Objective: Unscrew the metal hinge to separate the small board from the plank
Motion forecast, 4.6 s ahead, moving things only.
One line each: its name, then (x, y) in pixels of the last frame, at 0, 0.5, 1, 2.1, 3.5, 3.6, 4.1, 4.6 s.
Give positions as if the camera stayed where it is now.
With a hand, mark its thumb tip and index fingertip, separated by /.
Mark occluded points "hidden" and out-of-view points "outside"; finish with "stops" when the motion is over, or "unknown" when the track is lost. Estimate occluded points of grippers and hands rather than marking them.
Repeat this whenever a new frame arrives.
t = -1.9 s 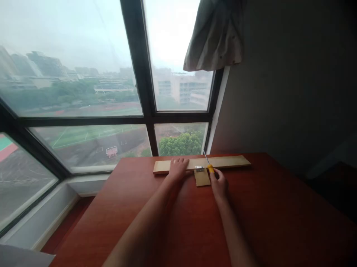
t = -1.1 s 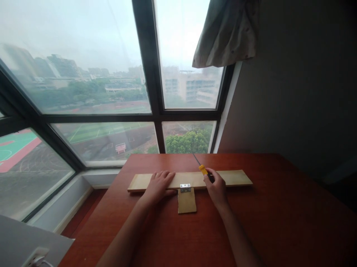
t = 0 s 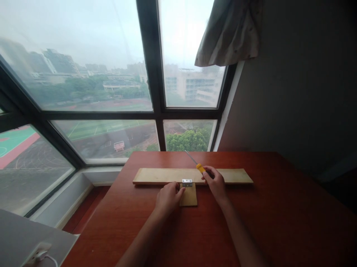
yellow and black screwdriver: (200, 168) (194, 160) (189, 164) (201, 168) (193, 170) stops
left hand: (183, 188)/(179, 192) (184, 189)/(180, 190) (192, 192)/(189, 190) (189, 193)/(188, 187) stops
right hand: (203, 170)/(202, 168) (200, 163)/(197, 160) (196, 166)/(192, 162) (202, 162)/(205, 158) (192, 163)/(197, 161) stops

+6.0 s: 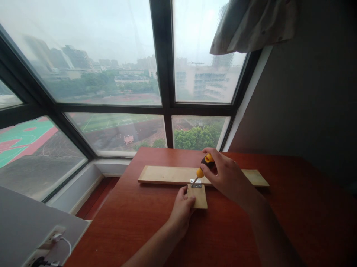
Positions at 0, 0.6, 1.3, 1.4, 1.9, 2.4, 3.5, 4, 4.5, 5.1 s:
right hand: (204, 165)/(202, 154) (204, 164)/(201, 156) (206, 166)/(202, 154) (206, 166)/(201, 153) (206, 170)/(201, 157) (209, 172)/(202, 160) (205, 168)/(203, 164) (207, 166)/(204, 159) (207, 164)/(205, 157) (205, 162)/(205, 151)

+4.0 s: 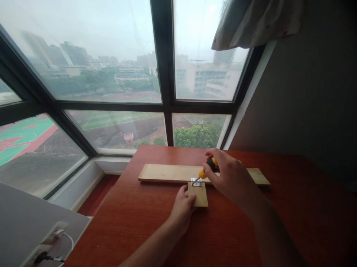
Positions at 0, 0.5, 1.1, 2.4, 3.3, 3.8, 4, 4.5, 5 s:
right hand: (208, 164)/(205, 157) (208, 162)/(206, 155) (206, 160)/(205, 149) (207, 165)/(203, 153) (208, 165)/(203, 154) (208, 166)/(204, 156) (205, 162)/(206, 154) (204, 163)/(204, 153) (204, 162)/(204, 151)

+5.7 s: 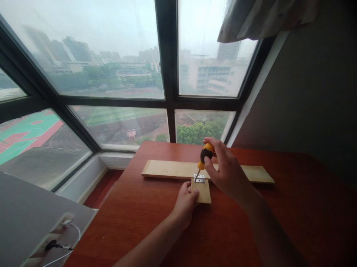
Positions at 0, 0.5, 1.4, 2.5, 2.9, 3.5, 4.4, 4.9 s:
right hand: (207, 157)/(202, 141) (202, 158)/(200, 142) (203, 158)/(202, 141) (208, 160)/(202, 142) (208, 160)/(202, 142) (208, 160)/(204, 140) (208, 159)/(207, 146) (209, 159)/(208, 148)

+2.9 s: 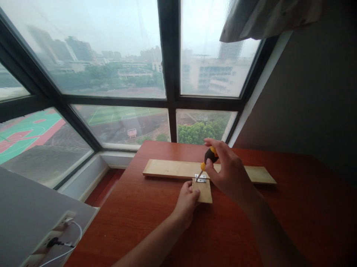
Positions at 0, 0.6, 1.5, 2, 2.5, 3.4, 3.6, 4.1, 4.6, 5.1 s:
right hand: (210, 159)/(204, 142) (209, 160)/(206, 140) (209, 159)/(209, 145) (210, 158)/(209, 148) (213, 159)/(210, 147) (209, 160)/(209, 147) (215, 163)/(209, 147) (211, 165)/(205, 149) (205, 159)/(202, 144) (199, 160)/(197, 148)

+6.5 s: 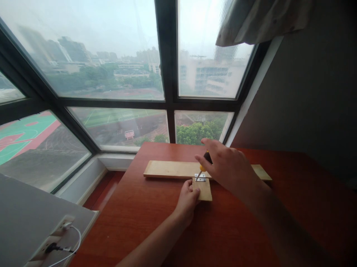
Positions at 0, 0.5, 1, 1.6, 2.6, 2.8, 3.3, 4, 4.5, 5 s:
yellow and black screwdriver: (204, 165) (205, 166) (204, 165) (203, 165) (203, 165) (204, 165) (204, 165) (205, 164) (223, 166) (228, 185)
right hand: (201, 155)/(201, 143) (205, 153)/(205, 144) (204, 154)/(204, 147) (207, 156)/(203, 147) (206, 158)/(202, 146) (203, 153)/(205, 146) (205, 154)/(204, 145) (207, 157)/(204, 143) (221, 155)/(215, 142) (195, 175)/(199, 179)

